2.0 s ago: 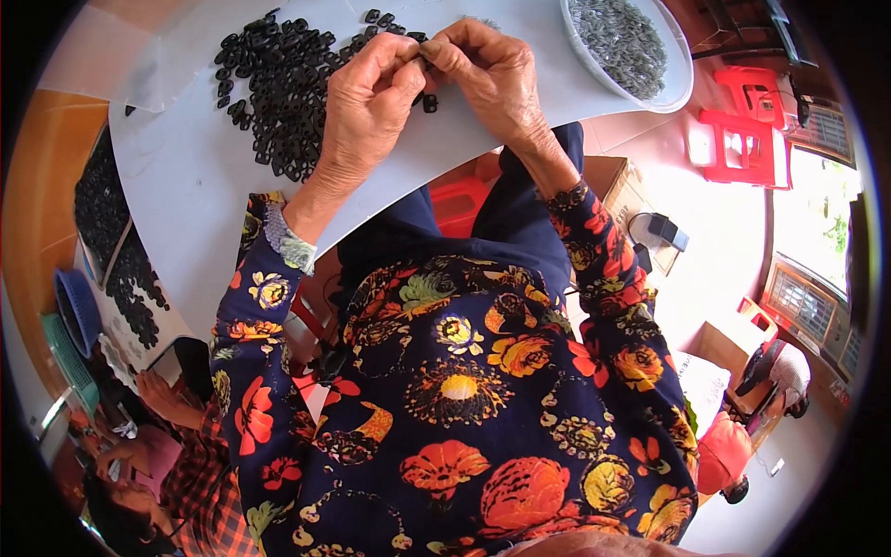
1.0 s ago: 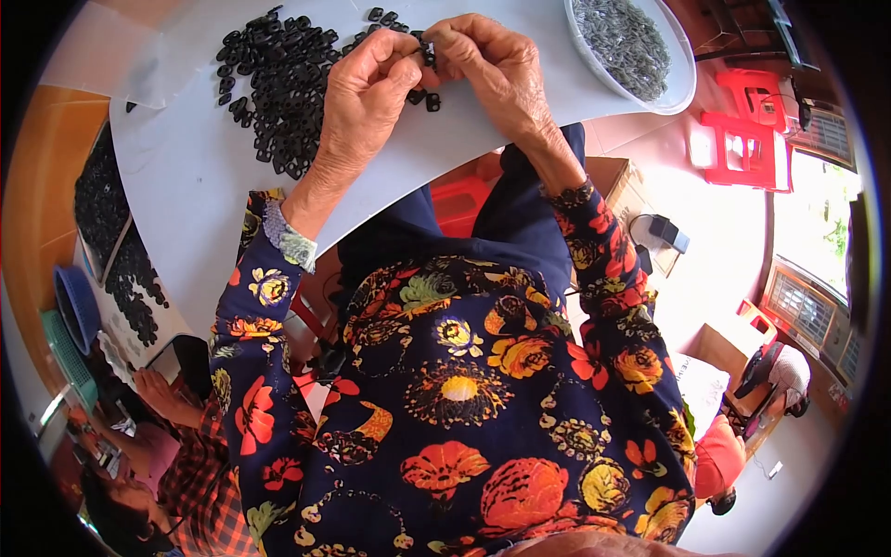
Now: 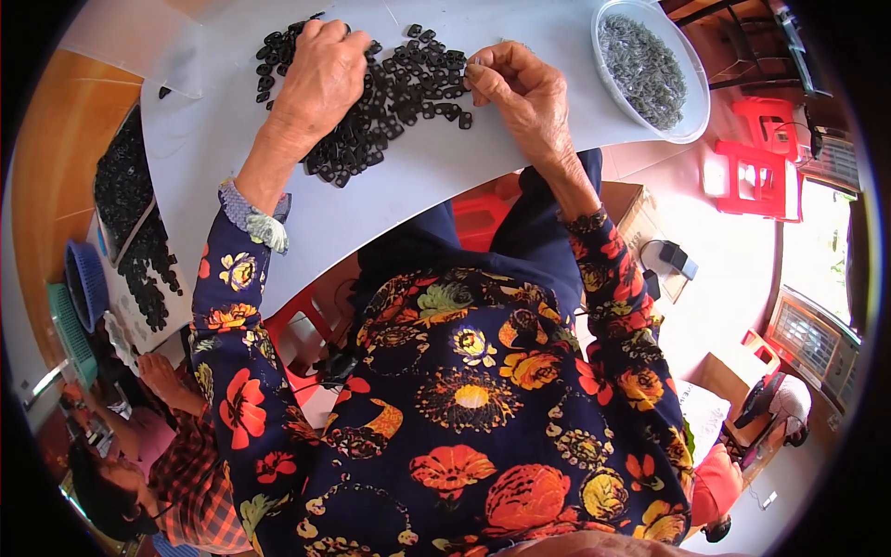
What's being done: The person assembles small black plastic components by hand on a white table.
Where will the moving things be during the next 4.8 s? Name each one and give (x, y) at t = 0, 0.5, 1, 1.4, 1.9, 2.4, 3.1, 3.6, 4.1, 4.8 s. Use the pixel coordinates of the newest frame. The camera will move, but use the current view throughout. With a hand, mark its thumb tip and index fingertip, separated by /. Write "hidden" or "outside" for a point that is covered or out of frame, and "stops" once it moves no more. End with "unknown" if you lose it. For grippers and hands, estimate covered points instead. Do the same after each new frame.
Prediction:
small black plastic cover with hole: hidden (380, 56) (370, 55) (430, 47) (438, 53) (447, 59) (455, 45) (463, 47) (468, 51) (461, 68)
left hand: (360, 51)/(362, 44) (368, 57)/(387, 38) (369, 57)/(365, 48) (424, 46)/(433, 46) (449, 49)/(452, 53) (438, 61)/(447, 51) (439, 41)/(448, 53) (449, 45)/(456, 62) (459, 51)/(458, 66) (451, 61)/(448, 77)
right hand: (474, 71)/(473, 70) (466, 77)/(462, 72) (463, 79)/(459, 75) (465, 74)/(459, 67) (470, 72)/(468, 57) (477, 68)/(465, 53) (475, 72)/(475, 59) (477, 69)/(477, 57) (481, 66)/(481, 44) (450, 88)/(460, 58)

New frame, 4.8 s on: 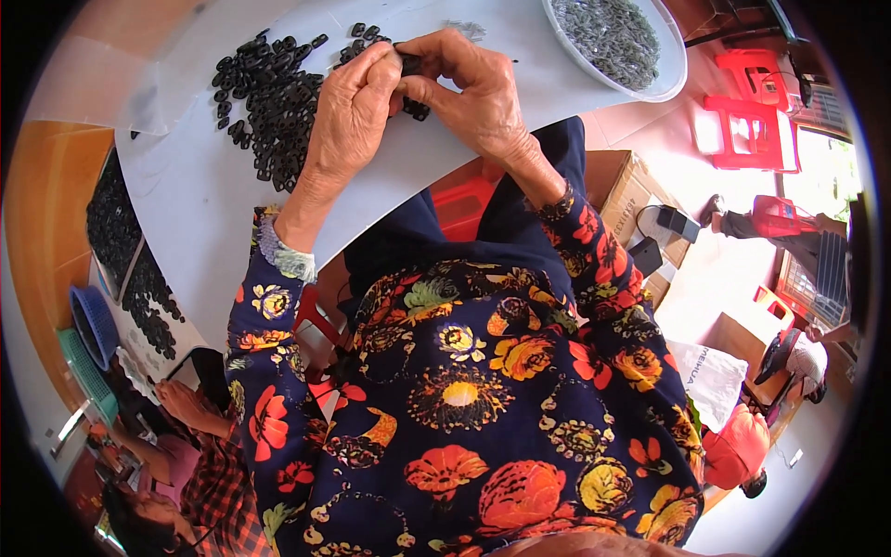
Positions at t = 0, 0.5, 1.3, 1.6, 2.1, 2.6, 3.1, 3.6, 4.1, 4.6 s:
left hand: (396, 56)/(398, 73) (392, 59)/(386, 78) (386, 52)/(383, 74) (381, 46)/(388, 66) (400, 88)/(403, 113) (421, 118)/(415, 144) (412, 144)/(418, 152) (405, 130)/(409, 149) (430, 135)/(423, 141) (431, 150)/(426, 158)
right hand: (400, 85)/(405, 52) (393, 88)/(400, 55) (390, 81)/(395, 53) (393, 74)/(393, 53) outside outside (451, 32)/(447, 32) (444, 29)/(450, 28) (473, 7)/(468, 1) (403, 42)/(411, 41)

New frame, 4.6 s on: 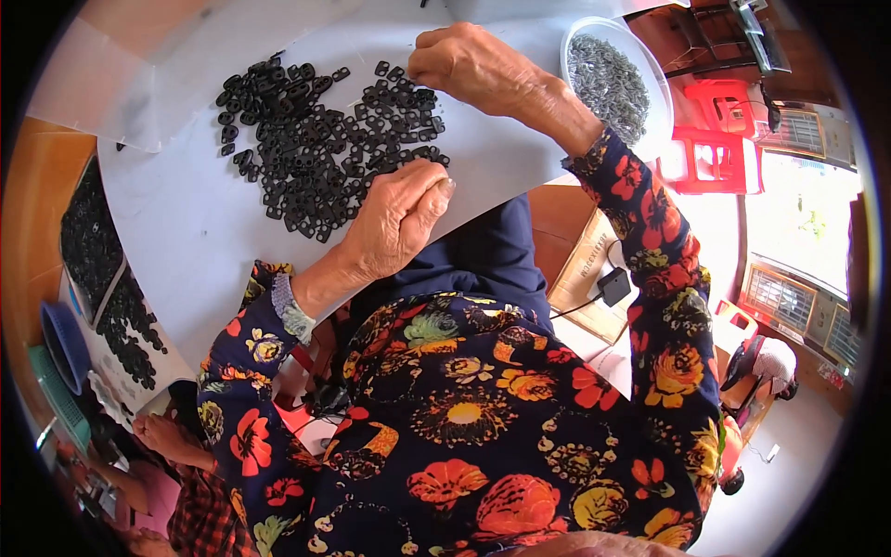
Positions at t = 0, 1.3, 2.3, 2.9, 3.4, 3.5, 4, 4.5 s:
small black plastic component: hidden (333, 64) (426, 88) (430, 96) stops
left hand: (446, 185)/(438, 192) (335, 67)/(333, 55) (423, 102)/(426, 99) (426, 106)/(431, 110) stops
right hand: (420, 74)/(426, 74) (455, 120)/(452, 111) (446, 100)/(435, 96) (446, 91)/(437, 83) (447, 88)/(438, 79) (447, 90)/(438, 77) (447, 89)/(439, 75) (445, 89)/(433, 85)

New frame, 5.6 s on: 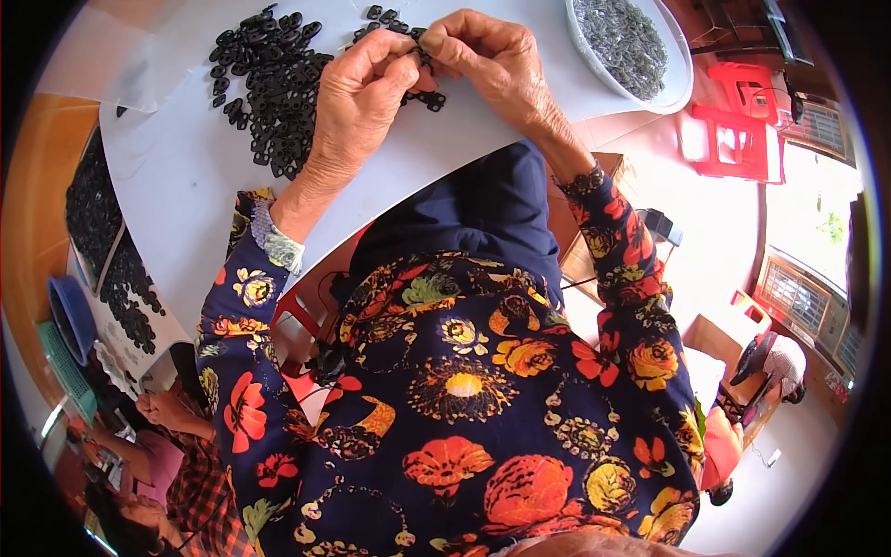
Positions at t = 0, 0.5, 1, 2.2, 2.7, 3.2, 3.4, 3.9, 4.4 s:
small black plastic cover with hole: hidden hidden hidden hidden hidden (394, 10) (394, 10) outside (376, 4)
left hand: (416, 61)/(422, 59) (417, 63)/(429, 59) (402, 49)/(405, 56) (320, 13)/(323, 10) (351, 24)/(350, 10) (352, 7)/(348, 0) (373, 7)/(366, 2) outside (376, 6)/outside
right hand: (434, 38)/(428, 42) (435, 41)/(428, 47) (432, 45)/(429, 46) (428, 49)/(416, 44) (430, 55)/(415, 46) (430, 52)/(416, 40) stops

